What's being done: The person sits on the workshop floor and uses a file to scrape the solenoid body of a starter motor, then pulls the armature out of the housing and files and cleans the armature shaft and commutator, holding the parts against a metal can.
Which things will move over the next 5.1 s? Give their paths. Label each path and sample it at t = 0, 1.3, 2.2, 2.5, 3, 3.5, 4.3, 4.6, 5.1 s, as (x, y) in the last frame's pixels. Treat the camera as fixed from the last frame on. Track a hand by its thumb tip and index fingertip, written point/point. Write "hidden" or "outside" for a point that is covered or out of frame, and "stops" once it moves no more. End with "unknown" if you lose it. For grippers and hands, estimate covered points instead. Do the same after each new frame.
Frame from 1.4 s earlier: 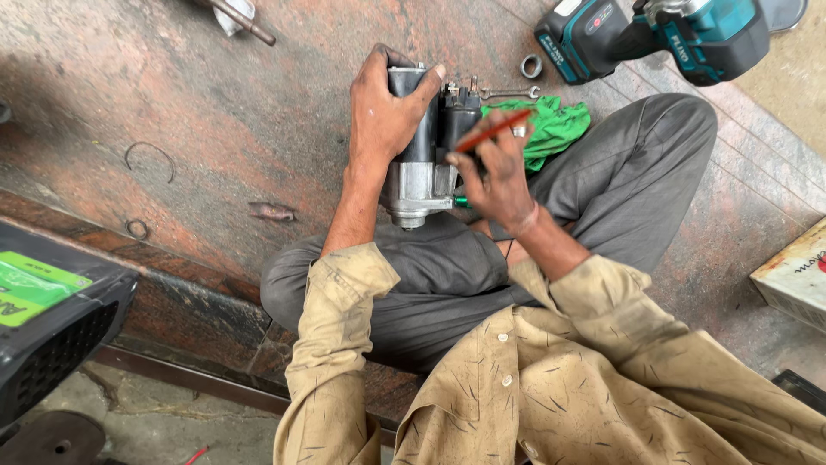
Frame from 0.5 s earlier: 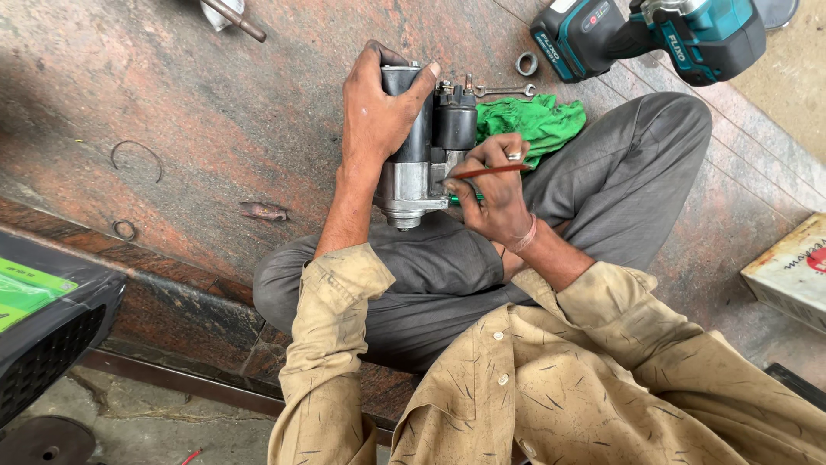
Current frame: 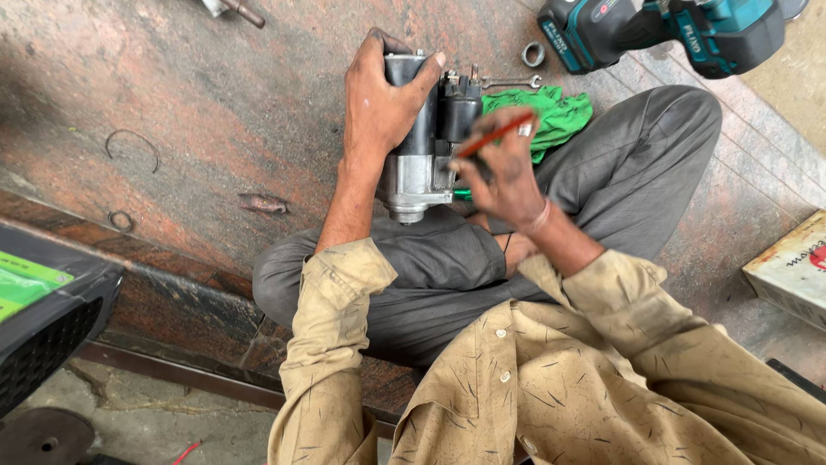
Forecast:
thin red-orange file blade: (492, 136) (489, 126) (478, 114) (474, 112) (480, 132) (484, 117) (485, 132) (480, 144) (477, 140)
left hand: (440, 58)/(401, 57) (437, 62)/(398, 63) (434, 68)/(397, 69) (434, 67)/(396, 67) (434, 71)/(398, 72) (436, 70)/(399, 71) (440, 82)/(400, 68) (443, 99)/(404, 65) (438, 105)/(401, 65)
right hand: (450, 171)/(462, 160) (444, 166)/(456, 150) (439, 171)/(456, 148) (437, 168)/(455, 145) (439, 177)/(455, 156) (442, 173)/(456, 152) (441, 180)/(457, 166) stops

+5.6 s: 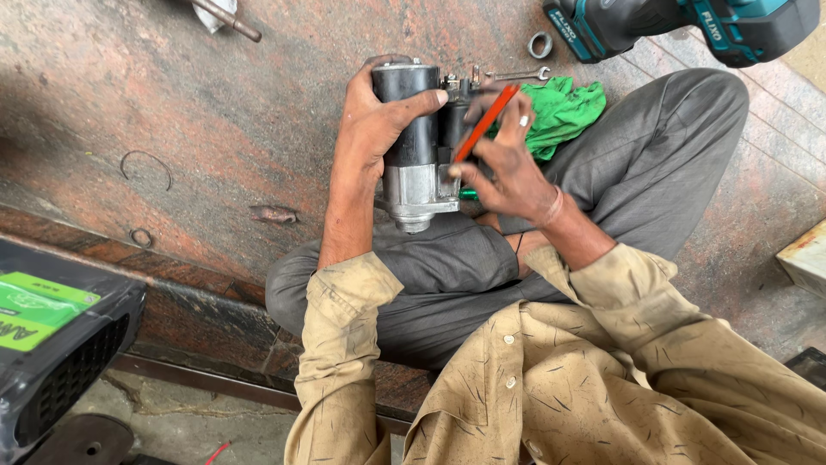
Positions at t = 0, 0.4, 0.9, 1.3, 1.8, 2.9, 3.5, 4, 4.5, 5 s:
thin red-orange file blade: (484, 125) (486, 118) (492, 112) (497, 116) (495, 130) (478, 151) (496, 141) (486, 151) (481, 139) (480, 118)
right hand: (447, 177)/(460, 160) (447, 173)/(464, 149) (447, 164)/(462, 146) (449, 163)/(467, 145) (450, 170)/(466, 157) (446, 193)/(460, 180) (455, 187)/(465, 175) (454, 192)/(459, 178) (453, 187)/(462, 165) (448, 178)/(461, 158)

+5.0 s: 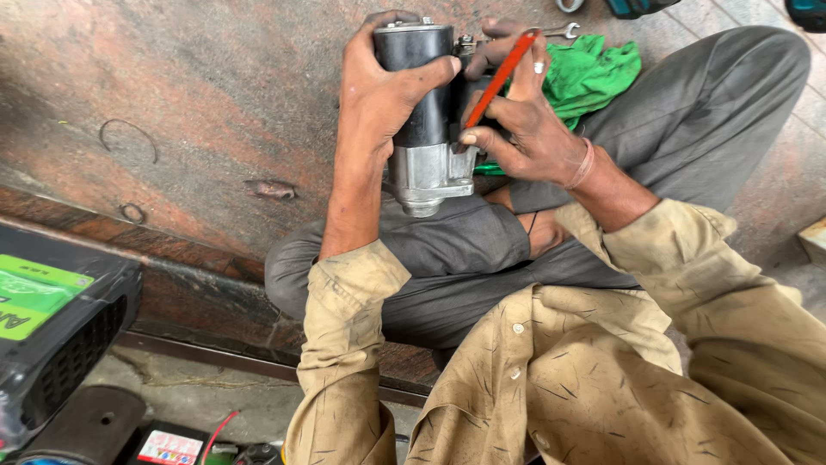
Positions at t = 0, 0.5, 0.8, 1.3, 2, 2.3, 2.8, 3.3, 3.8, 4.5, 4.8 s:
black and silver starter motor: (425, 119) (422, 122) (422, 122) (423, 120) (427, 112) (433, 100) (439, 92) (441, 93) (424, 121) (429, 123) (431, 121)
thin red-orange file blade: (498, 81) (507, 94) (499, 82) (486, 80) (492, 94) (492, 69) (509, 45) (511, 44) (502, 116) (518, 127) (527, 115)
left hand: (449, 66)/(416, 24) (451, 68)/(424, 31) (448, 69)/(415, 26) (450, 67)/(418, 26) (452, 53)/(425, 21) (455, 42)/(425, 11) (463, 36)/(431, 7) (461, 37)/(435, 10) (444, 64)/(402, 23) (455, 64)/(418, 23) (458, 64)/(420, 23)
right hand: (460, 150)/(474, 127) (457, 144)/(471, 128) (454, 138)/(469, 125) (456, 138)/(468, 120) (464, 147)/(470, 127) (465, 119)/(473, 104) (474, 108)/(481, 90) (475, 109)/(479, 92) (465, 164)/(473, 149) (465, 165)/(479, 154) (471, 151)/(487, 141)

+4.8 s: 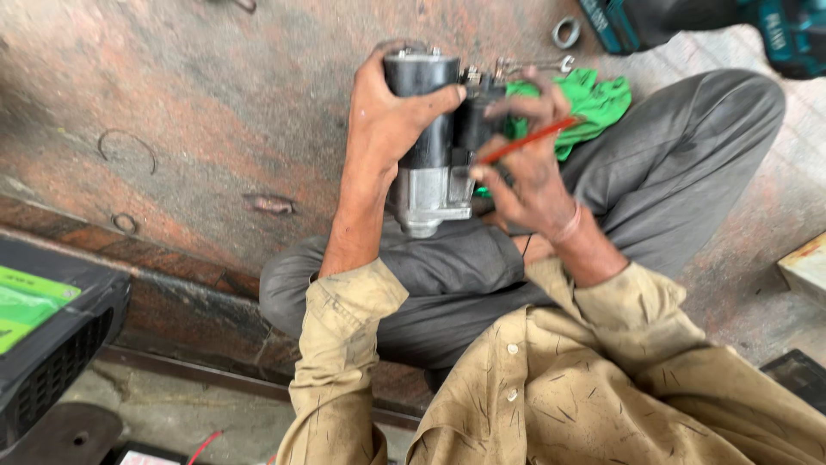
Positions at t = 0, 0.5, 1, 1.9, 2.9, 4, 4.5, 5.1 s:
black and silver starter motor: (430, 143) (433, 144) (436, 141) (431, 142) (433, 142) (270, 316) (234, 420) (208, 390)
thin red-orange file blade: (523, 142) (522, 186) (636, 97) (605, 122) (584, 181) (529, 36) (484, 73) hidden
left hand: (457, 91)/(422, 51) (461, 93)/(423, 51) (467, 96)/(424, 51) (472, 105)/(424, 62) (472, 112)/(421, 60) (285, 311)/(178, 312) (204, 452)/(193, 440) (157, 397)/(158, 405)
right hand: (468, 174)/(484, 165) (469, 187)/(479, 179) (567, 120)/(559, 122) (552, 141)/(534, 145) (491, 200)/(504, 192) (491, 77)/(505, 69) (483, 73)/(499, 62) (309, 5)/outside

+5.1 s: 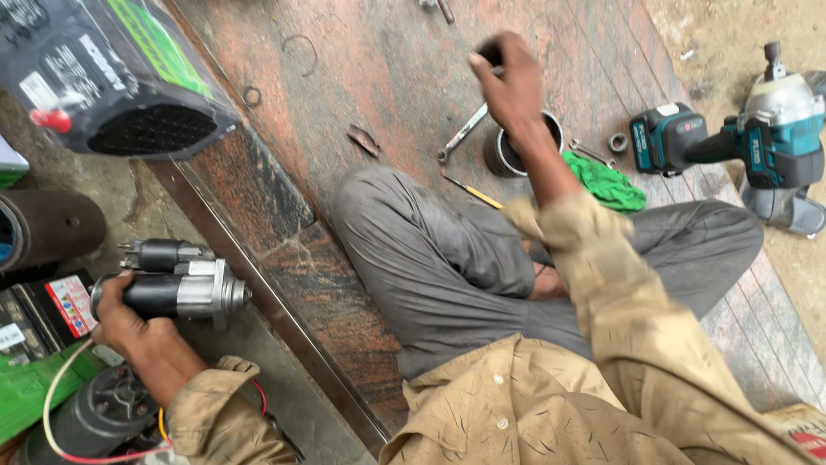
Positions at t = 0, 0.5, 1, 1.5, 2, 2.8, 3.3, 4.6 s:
thin red-orange file blade: hidden hidden hidden (551, 170) (551, 170) (551, 170) (547, 150) (584, 220)
copper-wound armature with steel shaft: (444, 9) outside outside (519, 78) (525, 101) (497, 137) (503, 140) (505, 140)
left hand: (120, 268)/(106, 282) (138, 286)/(99, 326) (159, 275)/(100, 323) (467, 224)/(425, 166) (522, 176)/(477, 116) (492, 130)/(462, 85) (523, 142)/(475, 82) (521, 143)/(476, 88)
right hand: (469, 52)/(481, 49) outside outside (562, 49)/(562, 82) (582, 147)/(570, 168) (513, 219)/(520, 217) (523, 186)/(537, 160) (552, 246)/(540, 232)

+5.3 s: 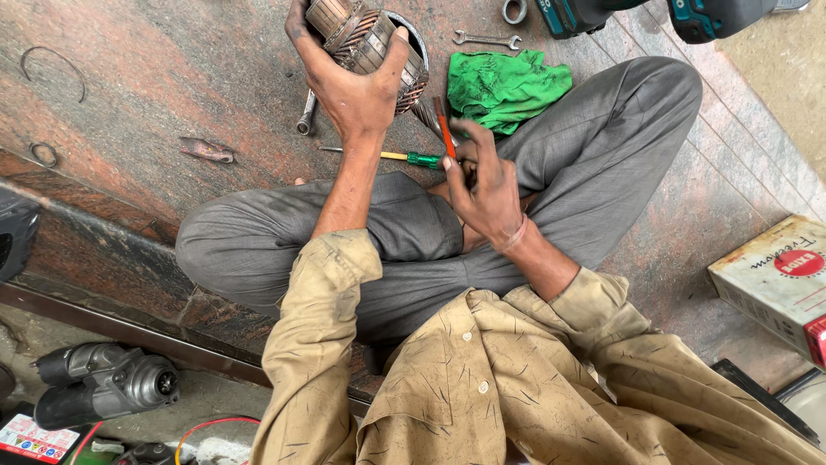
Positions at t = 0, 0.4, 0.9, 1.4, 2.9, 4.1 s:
thin red-orange file blade: (447, 137) (439, 129) (445, 129) (443, 125) (438, 118) (444, 128)
copper-wound armature with steel shaft: (372, 49) (366, 37) (367, 35) (365, 39) (352, 49) (349, 55)
left hand: (397, 36)/outside (387, 19)/outside (388, 18)/outside (386, 17)/outside (374, 35)/outside (371, 39)/outside
right hand: (451, 159)/(457, 121) (444, 152)/(443, 119) (440, 152)/(435, 117) (439, 152)/(432, 115) (425, 162)/(418, 119) (442, 166)/(439, 129)

